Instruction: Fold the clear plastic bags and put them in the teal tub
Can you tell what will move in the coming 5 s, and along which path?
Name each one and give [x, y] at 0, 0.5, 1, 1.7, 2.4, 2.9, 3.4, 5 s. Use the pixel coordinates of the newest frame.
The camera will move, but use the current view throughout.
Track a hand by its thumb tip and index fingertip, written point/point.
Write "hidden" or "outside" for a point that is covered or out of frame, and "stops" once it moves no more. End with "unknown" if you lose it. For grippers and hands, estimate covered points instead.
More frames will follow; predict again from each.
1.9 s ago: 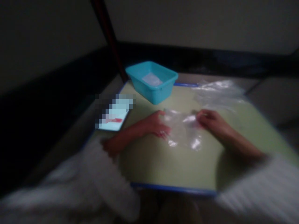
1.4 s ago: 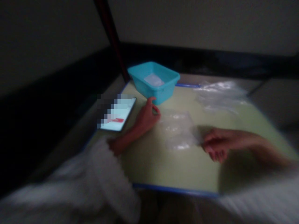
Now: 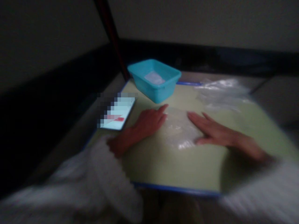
left hand: [165, 116]/[166, 105] [164, 116]/[165, 107] [170, 121]/[172, 107] [180, 145]/[179, 119] [170, 153]/[177, 119] [175, 128]/[177, 133] [175, 134]/[178, 138] [169, 121]/[170, 127]
right hand: [196, 144]/[189, 115] [200, 144]/[193, 113] [194, 142]/[188, 114] [195, 147]/[190, 116] [201, 147]/[193, 117] [203, 152]/[205, 155] [202, 146]/[205, 152] [204, 134]/[205, 137]

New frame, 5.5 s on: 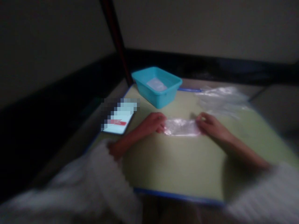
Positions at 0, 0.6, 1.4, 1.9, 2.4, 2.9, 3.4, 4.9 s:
clear plastic bag: [181, 127] [182, 129] [181, 130] [180, 130] [184, 132] [183, 131] [185, 131] [180, 130]
left hand: [166, 119]/[167, 122] [170, 134]/[168, 121] [170, 131]/[169, 123] [176, 130]/[179, 123] [187, 144]/[184, 125] [182, 142]/[179, 125] [178, 145]/[179, 123] [169, 127]/[173, 119]
right hand: [196, 121]/[199, 123] [197, 123]/[198, 120] [198, 122]/[196, 119] [191, 133]/[187, 120] [186, 136]/[183, 121] [187, 136]/[184, 119] [196, 126]/[189, 120] [198, 146]/[196, 152]

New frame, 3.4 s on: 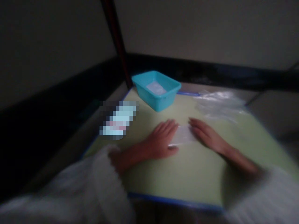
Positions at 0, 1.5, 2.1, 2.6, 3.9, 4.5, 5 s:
left hand: [176, 149]/[178, 127] [168, 130]/[172, 122] [177, 146]/[174, 125] [178, 146]/[174, 125] [179, 147]/[175, 124] [180, 155]/[182, 140] [177, 131]/[171, 138]
right hand: [194, 129]/[188, 124] [197, 150]/[195, 155] [196, 150]/[194, 152] [194, 150]/[193, 152] [193, 151]/[193, 154] [195, 143]/[193, 144] [190, 137]/[191, 133]

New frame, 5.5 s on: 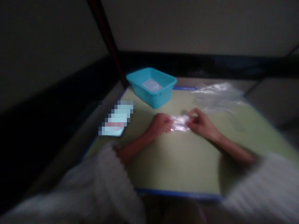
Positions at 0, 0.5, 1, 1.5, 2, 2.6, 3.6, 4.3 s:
left hand: [172, 122]/[172, 126] [172, 121]/[172, 124] [173, 122]/[172, 124] [170, 119]/[171, 121] [181, 134]/[180, 122] [181, 140]/[177, 123] [176, 137]/[178, 122] [177, 122]/[176, 125]
right hand: [185, 123]/[189, 117] [183, 126]/[182, 122] [174, 137]/[174, 121] [174, 138]/[174, 120] [176, 137]/[176, 119] [176, 138]/[177, 119] [185, 131]/[184, 133] [189, 123]/[190, 115]

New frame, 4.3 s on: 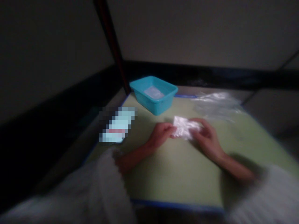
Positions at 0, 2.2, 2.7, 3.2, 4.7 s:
clear plastic bag: [184, 128] [182, 133] [186, 140] [188, 135] [210, 97]
teal plastic tub: [154, 95] [154, 95] [154, 95] [154, 95] [176, 101]
right hand: [190, 130]/[191, 123] [200, 126]/[191, 117] [191, 135]/[185, 128] [192, 135]/[190, 124] [213, 96]/[212, 84]

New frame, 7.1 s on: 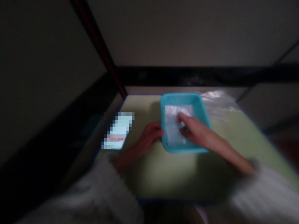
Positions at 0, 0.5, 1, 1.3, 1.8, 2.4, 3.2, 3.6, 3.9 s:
left hand: [166, 133]/[164, 132] [166, 133]/[163, 132] [166, 135]/[165, 132] [166, 134]/[164, 133] [167, 135]/[165, 133] [167, 135]/[165, 132] [165, 133]/[165, 129] [165, 132]/[164, 129] [162, 127]/[162, 125]
right hand: [183, 131]/[177, 125] [184, 130]/[181, 129] [178, 139]/[172, 140] [182, 140]/[168, 147] [180, 142]/[168, 149] [184, 142]/[176, 151] [192, 135]/[187, 140] [191, 133]/[187, 137] [196, 123]/[187, 125]

